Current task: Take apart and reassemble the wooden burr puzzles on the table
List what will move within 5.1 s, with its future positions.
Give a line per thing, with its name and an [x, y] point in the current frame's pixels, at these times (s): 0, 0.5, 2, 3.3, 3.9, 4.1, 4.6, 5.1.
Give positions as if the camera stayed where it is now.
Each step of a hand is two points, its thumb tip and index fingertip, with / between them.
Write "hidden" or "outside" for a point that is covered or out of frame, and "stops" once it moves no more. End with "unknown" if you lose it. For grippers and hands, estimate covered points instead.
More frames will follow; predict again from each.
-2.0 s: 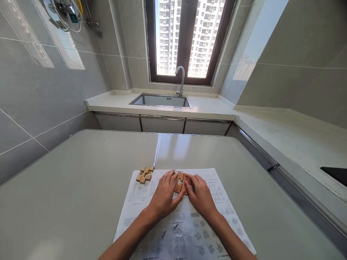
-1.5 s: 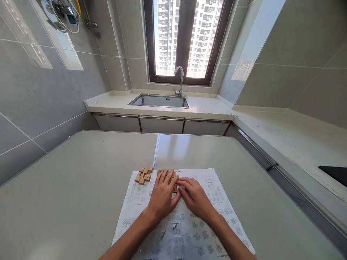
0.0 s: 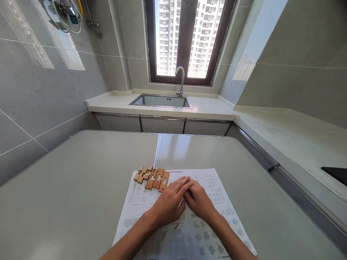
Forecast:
left hand: [182, 198]/[195, 183] [182, 198]/[196, 183] [183, 198]/[196, 183] [156, 172]/[156, 161] [152, 170]/[151, 167] [149, 169]/[145, 169] [155, 204]/[155, 201] [195, 245]/[191, 231]
right hand: [184, 188]/[179, 188] [184, 188]/[179, 187] [185, 189]/[180, 188] [185, 189]/[179, 190] [186, 188]/[180, 190] [186, 188]/[180, 190] [186, 188]/[180, 190] [209, 235]/[200, 230]

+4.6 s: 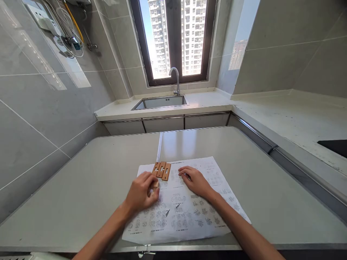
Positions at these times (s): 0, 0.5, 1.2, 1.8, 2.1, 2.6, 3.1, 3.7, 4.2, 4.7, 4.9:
light notched wooden block: hidden hidden [194, 204] [194, 202] [197, 199] [198, 198] [198, 199] [200, 197] [200, 187] [193, 183] [193, 183]
light notched wooden block: hidden hidden [188, 201] [188, 197] [186, 194] [188, 201] [189, 201] [184, 183] [184, 186] [185, 188] [184, 189]
left hand: [157, 188]/[157, 186] [191, 217]/[188, 207] [192, 220]/[192, 190] [187, 212]/[191, 185] [189, 208]/[190, 183] [187, 213]/[186, 189] [189, 215]/[191, 191] [184, 194]/[183, 174] [182, 197]/[184, 176] [185, 201]/[187, 179] [184, 201]/[185, 179]
right hand: [184, 175]/[179, 177] [202, 208]/[195, 205] [204, 208]/[200, 202] [192, 211]/[194, 207] [195, 208]/[197, 206] [194, 206]/[197, 204] [195, 206]/[198, 204] [197, 203]/[200, 203] [205, 190]/[202, 187] [195, 185]/[192, 182] [193, 184]/[193, 181]

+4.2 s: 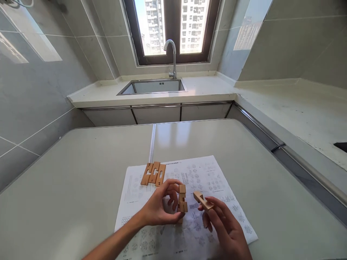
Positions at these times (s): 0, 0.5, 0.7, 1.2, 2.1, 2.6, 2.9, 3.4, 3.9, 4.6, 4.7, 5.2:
light notched wooden block: [203, 201] [193, 196] [191, 195] [184, 203] [178, 192] [170, 181] [171, 178] [174, 184] [178, 195] [181, 200] [182, 201] [181, 212]
light notched wooden block: [183, 199] [184, 203] [182, 204] [183, 205] [179, 190] [167, 187] [167, 185] [175, 191] [179, 203] [181, 205] [181, 205] [182, 215]
light notched wooden block: [179, 216] [179, 216] [179, 216] [179, 216] [179, 216] [179, 216] [180, 211] [186, 200] [186, 201] [185, 205] [185, 206] [185, 217]
left hand: [181, 215]/[183, 187] [184, 220]/[186, 191] [184, 221]/[184, 191] [185, 224]/[186, 194] [178, 200]/[180, 189] [166, 174]/[171, 177] [167, 175]/[174, 174] [183, 206]/[179, 179] [185, 220]/[186, 188] [186, 230]/[189, 192] [186, 233]/[190, 194] [183, 253]/[192, 203]
right hand: [211, 209]/[205, 201] [198, 203]/[192, 192] [195, 200]/[193, 191] [194, 204]/[190, 197] [186, 188]/[186, 193] [179, 209]/[182, 202] [176, 218]/[181, 210] [189, 204]/[187, 196] [191, 205]/[184, 198] [190, 206]/[187, 200] [189, 207]/[186, 205] [189, 213]/[187, 224]

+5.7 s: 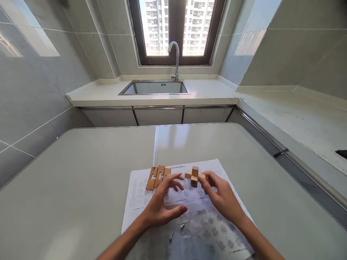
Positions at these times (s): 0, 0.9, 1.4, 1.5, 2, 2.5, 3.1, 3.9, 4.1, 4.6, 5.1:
light notched wooden block: [195, 177] [207, 159] [208, 159] [209, 160] stops
light notched wooden block: [195, 177] [207, 159] [208, 159] [209, 160] stops
light notched wooden block: [195, 178] [208, 159] [208, 159] [209, 160] stops
brown wooden slat with closed slot: [166, 176] [166, 179] [167, 181] [167, 182] [177, 194] [178, 196] [182, 202] [187, 177] [189, 173] [185, 176] [187, 176]
brown notched wooden slat: [152, 178] hidden hidden hidden hidden [163, 191] [164, 180] [167, 176] [170, 176] [179, 183] [180, 183]
brown notched wooden slat: [159, 176] [160, 181] [160, 183] [161, 184] [170, 196] [170, 193] [172, 201] stops
left hand: [186, 209]/[182, 175] [170, 192]/[170, 167] [172, 195]/[171, 168] [172, 197]/[171, 168] [182, 217]/[183, 179] [176, 208]/[177, 176] [171, 186]/[167, 174] [168, 177]/[166, 184] [170, 178]/[173, 183] [177, 185]/[183, 189] [178, 185]/[182, 190]
right hand: [200, 178]/[200, 186] [213, 157]/[214, 159] [215, 157]/[215, 157] [216, 156]/[217, 156] [198, 176]/[195, 174] [186, 206]/[179, 183] [182, 211]/[182, 195] [191, 179]/[189, 184] [193, 176]/[185, 175] [189, 182]/[180, 170] [190, 185]/[182, 169]

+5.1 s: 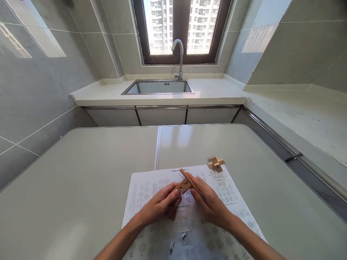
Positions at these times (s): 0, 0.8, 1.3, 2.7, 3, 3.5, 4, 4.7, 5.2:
brown wooden slat with closed slot: [190, 181] [191, 183] [192, 181] [185, 188] [185, 185] [190, 182] [181, 187] [175, 184] [169, 175]
brown notched wooden slat: [182, 188] [182, 189] [175, 184] [180, 191] [181, 190] [182, 187] [184, 187] [177, 181] [169, 172]
left hand: [180, 190]/[185, 195] [182, 191]/[182, 199] [175, 183]/[179, 189] [179, 191]/[183, 197] [180, 190]/[183, 197] [179, 190]/[180, 200] [179, 192]/[179, 202] [176, 184]/[180, 190] [169, 176]/[174, 184]
right hand: [193, 191]/[185, 173] [193, 192]/[186, 173] [194, 188]/[186, 172] [188, 199]/[181, 179] [192, 195]/[184, 177] [194, 191]/[187, 173] [190, 199]/[181, 181] [191, 200]/[182, 188] [179, 225]/[175, 190]

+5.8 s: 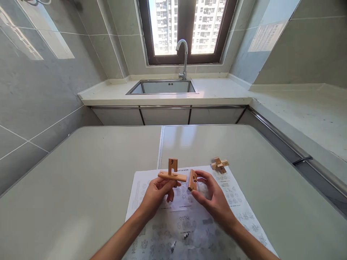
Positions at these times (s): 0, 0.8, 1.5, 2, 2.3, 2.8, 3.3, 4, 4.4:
brown wooden slat with closed slot: [172, 176] [181, 185] [190, 188] [201, 174] [205, 158] stops
brown notched wooden slat: [172, 172] [183, 181] [191, 186] [201, 174] [206, 158] stops
brown notched wooden slat: [192, 181] [191, 190] [192, 191] [201, 174] [206, 158] stops
left hand: [176, 179]/[179, 182] [185, 190]/[185, 191] [186, 199]/[186, 210] [189, 201]/[190, 206] stops
right hand: [194, 191]/[196, 173] [191, 204]/[188, 173] [191, 204]/[191, 174] [211, 171]/[195, 172] [207, 174]/[195, 173] [202, 180]/[198, 180] stops

